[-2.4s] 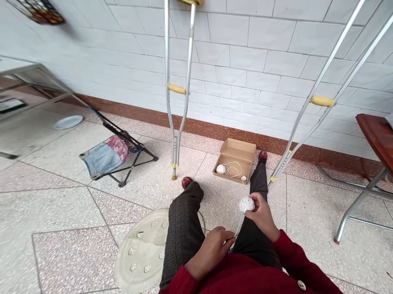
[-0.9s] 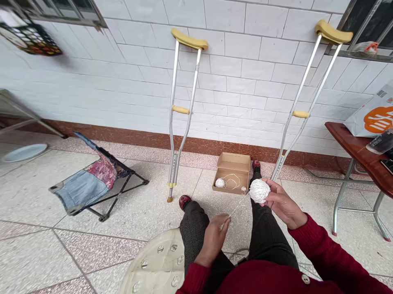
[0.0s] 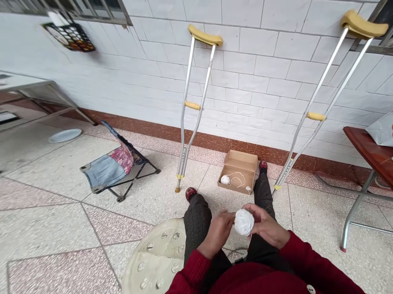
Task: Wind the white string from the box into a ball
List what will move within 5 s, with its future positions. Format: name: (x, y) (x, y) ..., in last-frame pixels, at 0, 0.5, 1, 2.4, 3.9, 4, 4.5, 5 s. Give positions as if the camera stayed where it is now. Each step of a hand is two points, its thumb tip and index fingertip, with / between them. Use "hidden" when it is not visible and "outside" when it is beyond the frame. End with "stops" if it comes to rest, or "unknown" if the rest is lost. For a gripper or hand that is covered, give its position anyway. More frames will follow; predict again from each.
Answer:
white string ball: (244, 222) (256, 196) (249, 232) (257, 207) (264, 201) (266, 197) (288, 198) (302, 236)
left hand: (233, 219)/(237, 225) (242, 226)/(241, 237) (243, 216)/(244, 219) (246, 209)/(248, 220) (236, 222)/(236, 232) (229, 216)/(229, 223) (211, 179)/(214, 181) (203, 140)/(204, 141)
right hand: (248, 236)/(242, 212) (254, 202)/(256, 192) (252, 235)/(246, 226) (262, 212)/(252, 197) (269, 208)/(259, 192) (272, 205)/(262, 188) (295, 207)/(277, 183) (323, 250)/(284, 212)

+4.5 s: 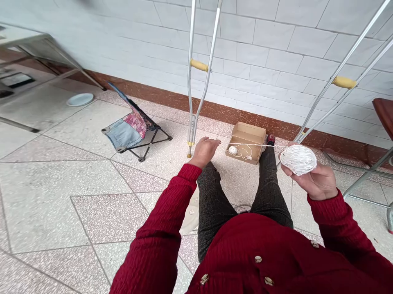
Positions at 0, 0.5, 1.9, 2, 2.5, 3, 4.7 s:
white string ball: (298, 159) (311, 190) (254, 178) (249, 187) (253, 176) (262, 159) hidden
left hand: (218, 143)/(221, 146) (210, 101)/(211, 103) (247, 183)/(249, 186) (245, 178)/(248, 180) (248, 180)/(249, 188) (251, 189)/(249, 195) (243, 152)/(246, 150)
right hand: (306, 167)/(288, 146) (332, 201)/(294, 170) (251, 185)/(254, 173) (249, 193)/(249, 180) (257, 179)/(253, 173) (259, 166)/(264, 157) unknown

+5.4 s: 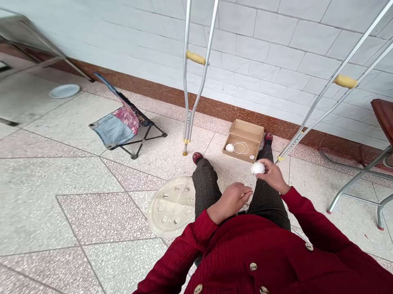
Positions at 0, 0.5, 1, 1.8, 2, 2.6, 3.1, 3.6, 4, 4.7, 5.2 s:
white string ball: (258, 168) (253, 191) (260, 162) (261, 187) (270, 180) (262, 182) (277, 160) (292, 153) (322, 145) (275, 148) (283, 143)
left hand: (253, 193)/(248, 202) (246, 180)/(245, 187) (250, 191)/(245, 201) (241, 177)/(245, 177) (231, 174)/(236, 171) (261, 184)/(263, 184) (234, 184)/(236, 187) (219, 178)/(224, 177) (196, 157)/(199, 154) (259, 175)/(260, 180) (247, 174)/(250, 180)
right hand: (255, 176)/(257, 164) (257, 196)/(252, 181) (258, 170)/(262, 160) (266, 194)/(256, 174) (275, 188)/(265, 171) (266, 189)/(260, 172) (279, 163)/(276, 154) (292, 156)/(291, 151) (321, 148)/(321, 143) (276, 153)/(275, 140) (283, 147)/(284, 139)

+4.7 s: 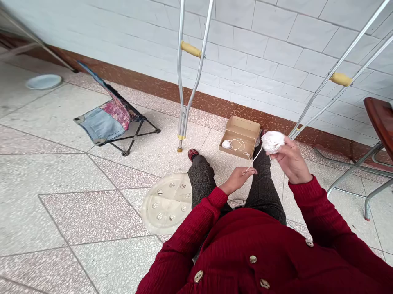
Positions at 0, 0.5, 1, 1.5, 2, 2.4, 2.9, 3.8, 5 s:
white string ball: (273, 142) (280, 138) (286, 133) (257, 145) (252, 160) (254, 166) (260, 157) stops
left hand: (256, 170)/(257, 175) (245, 168)/(247, 175) (234, 168)/(236, 170) (257, 153)/(259, 153) (246, 166)/(244, 175) (246, 161)/(247, 166) (242, 166)/(247, 164) (245, 160)/(247, 169) (249, 166)/(249, 173)
right hand: (274, 147)/(272, 135) (281, 141)/(281, 134) (287, 136)/(288, 129) (258, 150)/(258, 137) (252, 167)/(250, 155) (259, 172)/(252, 158) (264, 159)/(260, 153) (263, 156)/(259, 151) (266, 158)/(262, 153)

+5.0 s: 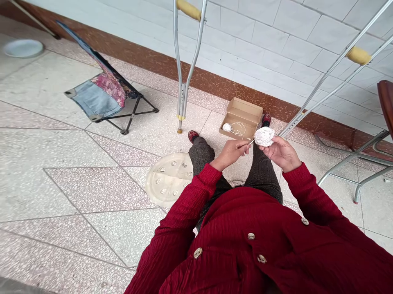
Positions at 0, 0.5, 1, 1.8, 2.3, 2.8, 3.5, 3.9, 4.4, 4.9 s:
white string ball: (264, 136) (286, 120) (313, 112) (352, 107) (335, 111) (264, 125) (247, 160) (264, 140) (257, 152) (270, 143)
left hand: (249, 147)/(249, 154) (236, 156)/(234, 164) (225, 139)/(226, 141) (224, 140)/(223, 148) (216, 139)/(216, 144) (256, 137)/(256, 145) (244, 144)/(242, 152) (253, 165)/(248, 176) (249, 166)/(243, 177) (251, 166)/(246, 176)
right hand: (268, 139)/(264, 134) (290, 123)/(288, 116) (322, 117)/(323, 106) (346, 112)/(347, 101) (337, 114)/(336, 109) (265, 128)/(264, 121) (251, 166)/(245, 153) (265, 142)/(265, 139) (258, 157)/(257, 147) (271, 145)/(268, 140)

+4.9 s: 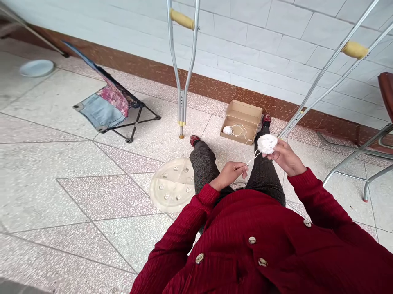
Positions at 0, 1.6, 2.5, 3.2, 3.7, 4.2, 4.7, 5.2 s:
white string ball: (267, 144) (297, 136) (367, 102) (264, 125) (250, 134) (260, 143) (245, 139) (245, 158)
left hand: (249, 167)/(245, 178) (225, 149)/(230, 147) (194, 137)/(196, 136) (251, 148)/(249, 158) (245, 154)/(242, 160) (243, 147)/(242, 156) (244, 158)/(241, 168) (239, 152)/(238, 157)
right hand: (267, 146)/(265, 141) (300, 144)/(293, 122) (362, 117)/(376, 97) (263, 133)/(262, 116) (248, 141)/(250, 131) (263, 149)/(255, 138) (244, 145)/(246, 135) (251, 160)/(243, 150)

